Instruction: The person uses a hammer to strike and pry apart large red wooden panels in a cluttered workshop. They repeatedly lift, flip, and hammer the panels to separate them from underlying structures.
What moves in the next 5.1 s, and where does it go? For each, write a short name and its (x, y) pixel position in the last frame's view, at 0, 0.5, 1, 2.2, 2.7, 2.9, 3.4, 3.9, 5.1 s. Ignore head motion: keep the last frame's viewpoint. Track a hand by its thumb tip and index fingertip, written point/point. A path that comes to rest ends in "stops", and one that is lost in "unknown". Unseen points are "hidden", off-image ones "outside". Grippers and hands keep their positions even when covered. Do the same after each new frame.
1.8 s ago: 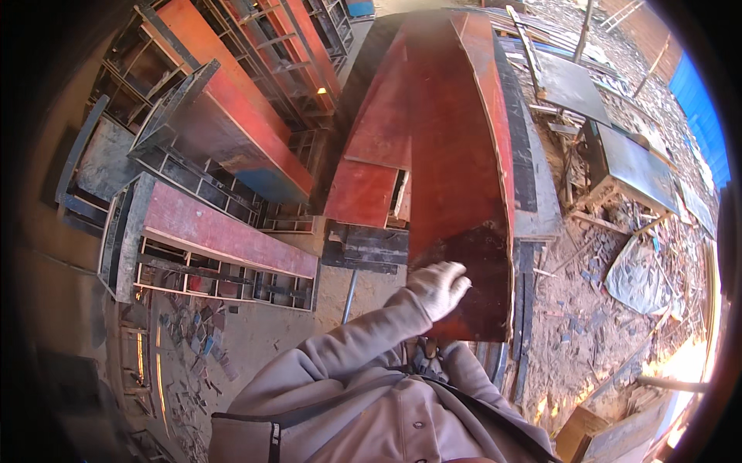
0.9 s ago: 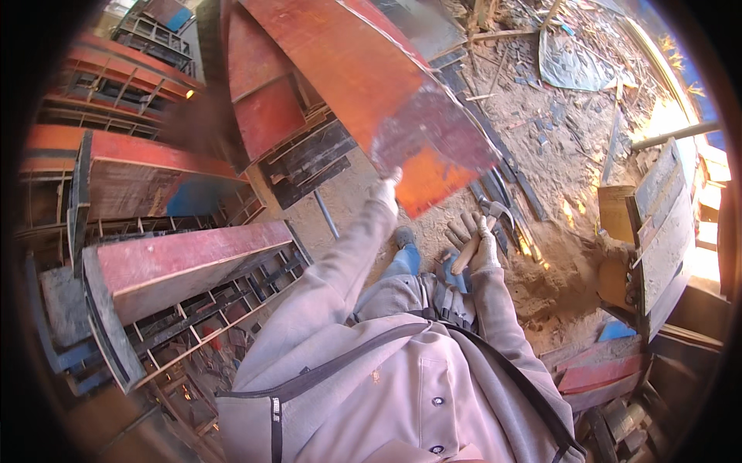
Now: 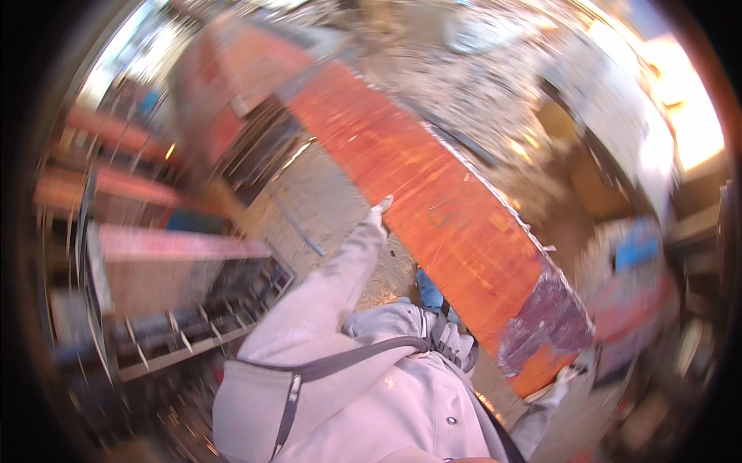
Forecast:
orange wooden panel with purple patch: (438, 208) (497, 319) (614, 341) hidden hidden hidden hidden hidden (639, 284)
faded maroon wooden panel: (224, 72) (224, 72) (224, 72) (224, 72) (224, 72) (199, 92) (199, 84) (222, 89) (335, 160)
claw hammer with wooden handle: (561, 380) outside hidden (452, 138) (317, 91) (288, 92) (271, 97) (276, 98) (417, 232)
left hand: (384, 191)/(389, 192) (496, 308)/(490, 302) (611, 348)/(614, 338) (292, 215)/(305, 214) (232, 163)/(222, 171) (228, 140)/(215, 154) (218, 123)/(220, 128) (269, 107)/(263, 115) (373, 224)/(376, 228)
right hand: (564, 367)/(562, 361) (479, 456)/(477, 457) (524, 430)/(522, 425) (438, 132)/(443, 136) (307, 92)/(309, 93) (278, 95)/(280, 95) (262, 100)/(264, 100) (270, 104)/(266, 114) (403, 218)/(403, 222)

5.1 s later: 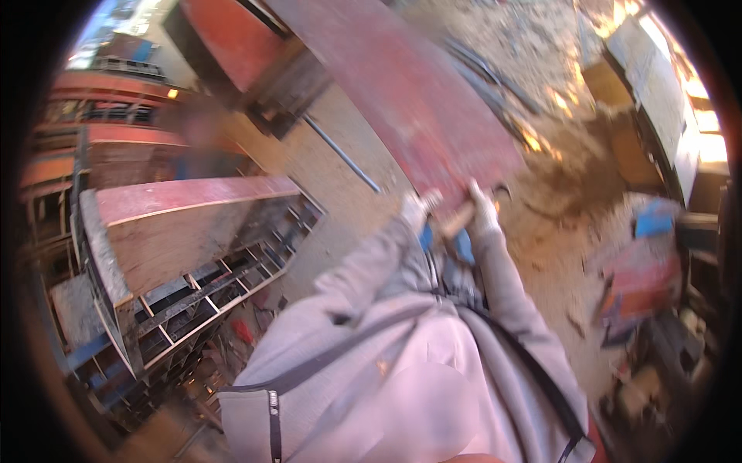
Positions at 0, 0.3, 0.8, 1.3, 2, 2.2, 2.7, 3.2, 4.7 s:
faded maroon wooden panel: (406, 98) (459, 147) (560, 324) (615, 368) hidden hidden hidden hidden hidden
bright red wooden panel: (232, 35) (232, 35) (232, 35) (232, 35) (232, 35) (232, 35) (232, 35) (228, 31) (273, 8)
claw hammer with wooden handle: (481, 205) (535, 281) (513, 427) (540, 375) (574, 259) (543, 202) (471, 75) (379, 15) outside
left hand: (442, 190)/(439, 192) (398, 151)/(420, 150) (516, 277)/(513, 276) (599, 346)/(596, 340) (364, 187)/(371, 193) (323, 208)/(335, 208) (290, 141)/(297, 141) (250, 97)/(263, 101) (330, 71)/(333, 76)
right hand: (469, 185)/(464, 187) (533, 264)/(531, 259) (516, 421)/(514, 423) (461, 422)/(456, 416) (575, 250)/(572, 255) (535, 193)/(534, 202) (460, 70)/(464, 77) (376, 22)/(386, 26) outside

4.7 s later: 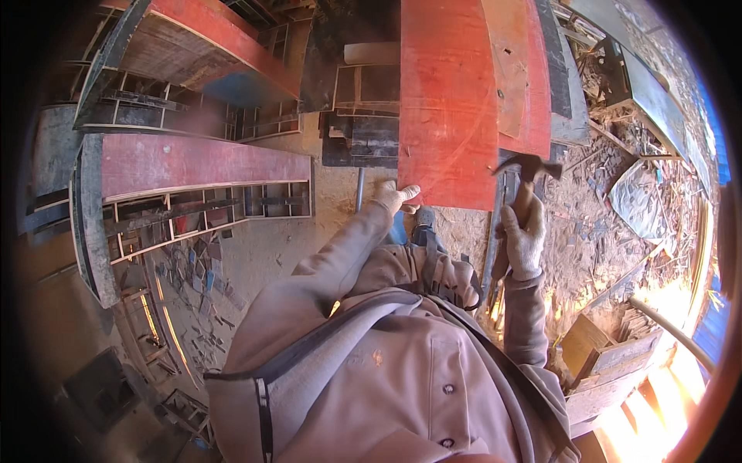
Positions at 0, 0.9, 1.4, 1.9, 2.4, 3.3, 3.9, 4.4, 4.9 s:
bright red wooden panel: (448, 81) (430, 102) (413, 96) (422, 104) (423, 104) (449, 105) (455, 97) (449, 99) (446, 97)
claw hammer with wooden handle: (523, 197) (435, 166) (434, 148) (450, 157) (449, 176) (493, 232) (500, 216) (500, 202) (483, 208)
left hand: (418, 184)/(417, 183) (412, 150)/(432, 159) (395, 151)/(421, 159) (398, 148)/(431, 157) (394, 147)/(428, 161) (401, 152)/(415, 155) (391, 154)/(399, 155) (387, 156)/(395, 155) (385, 153)/(393, 154)
right hand: (506, 207)/(515, 194) (427, 185)/(439, 184) (431, 163)/(433, 174) (436, 168)/(445, 173) (435, 186)/(446, 189) (504, 232)/(489, 227) (509, 215)/(484, 213) (489, 198)/(492, 208) (473, 221)/(482, 220)

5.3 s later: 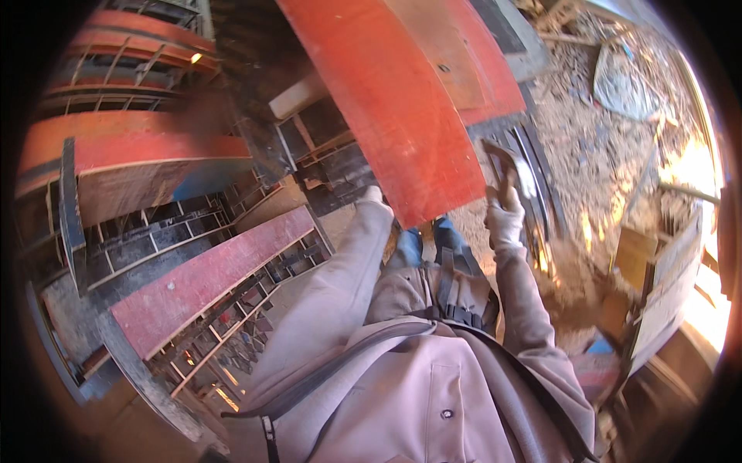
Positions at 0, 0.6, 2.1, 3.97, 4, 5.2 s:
bright red wooden panel: (392, 93) (358, 54) (441, 129) (400, 90) (402, 89) (401, 100)
claw hammer with wooden handle: (508, 185) (485, 163) (570, 269) (516, 178) (518, 179) (494, 189)
left hand: (368, 175)/(376, 173) (368, 168)/(375, 167) (474, 206)/(471, 209) (424, 153)/(408, 163) stops
right hand: (487, 190)/(493, 181) (468, 167)/(472, 169) (573, 266)/(560, 266) (515, 167)/(509, 178) (515, 170)/(509, 180) (498, 182)/(481, 183)

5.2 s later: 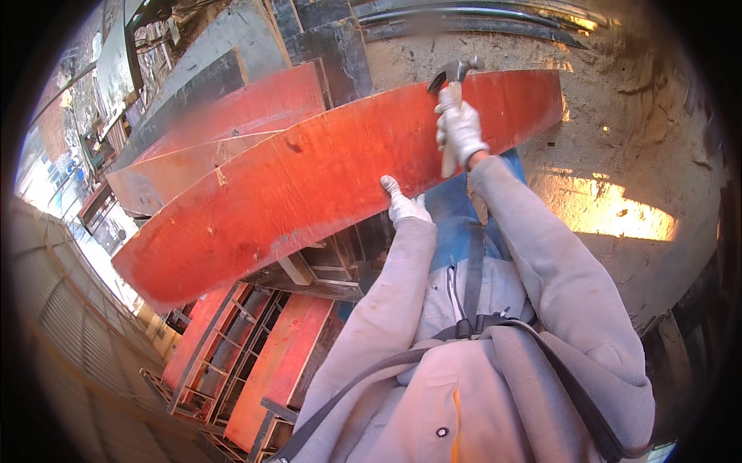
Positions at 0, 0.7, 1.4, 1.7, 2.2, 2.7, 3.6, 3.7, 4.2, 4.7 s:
bright red wooden panel: (319, 179) (317, 171) (322, 172) (327, 160) (312, 148) (278, 146) (258, 167) (255, 174) (253, 168) (251, 183)
claw hammer with wooden handle: (453, 98) (470, 96) (477, 114) (478, 106) (468, 95) (343, 181) (309, 227) (308, 221) (317, 210) (303, 198)
left hand: (379, 179)/(395, 180) (378, 172)/(391, 174) (384, 175)/(399, 171) (398, 166)/(413, 166) (464, 150)/(454, 158) (355, 198)/(355, 197) (260, 218)/(288, 185) (258, 222)/(286, 184) (256, 218)/(291, 182) (248, 236)/(273, 189)
right hand: (444, 92)/(440, 112) (467, 109)/(480, 105) (457, 122)/(467, 125) (465, 116)/(476, 119) (464, 107)/(460, 111) (346, 197)/(361, 196) (299, 237)/(306, 237) (300, 239)/(311, 232) (314, 242)/(320, 217) (313, 224)/(334, 218)

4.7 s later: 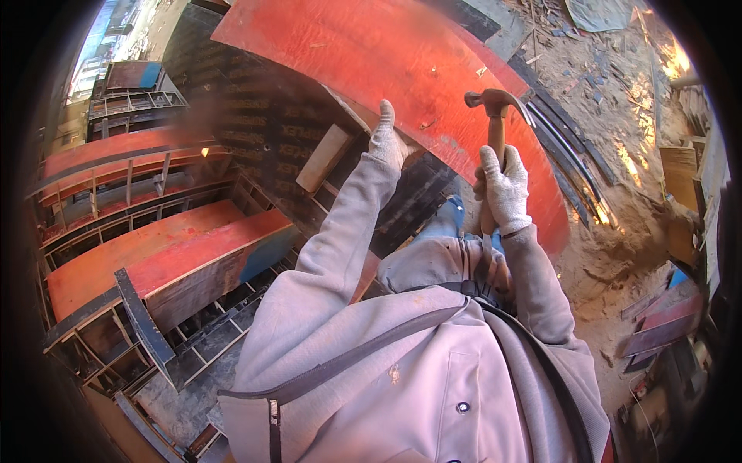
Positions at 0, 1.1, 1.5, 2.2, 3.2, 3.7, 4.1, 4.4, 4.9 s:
bright red wooden panel: (423, 81) (409, 71) (408, 65) (426, 92) (508, 92) (507, 101) (501, 115) (465, 91) (427, 91)
claw hammer with wooden handle: (496, 131) (468, 165) (493, 137) (541, 173) (572, 244) (581, 207) (579, 188) (580, 201) (582, 202)
left hand: (381, 99)/(404, 102) (404, 112)/(421, 116) (409, 111)/(417, 115) (432, 158)/(426, 133) (499, 89)/(484, 75) (485, 80)/(473, 71) (448, 86)/(430, 86) (449, 116)/(434, 122) (463, 123)/(446, 121)
right hand: (481, 148)/(485, 159) (450, 182)/(462, 159) (483, 155)/(489, 166) (530, 182)/(528, 193) (562, 239)/(555, 246) (582, 188)/(569, 187) (566, 176)/(566, 183) (560, 186)/(558, 191) (564, 190)/(566, 196)

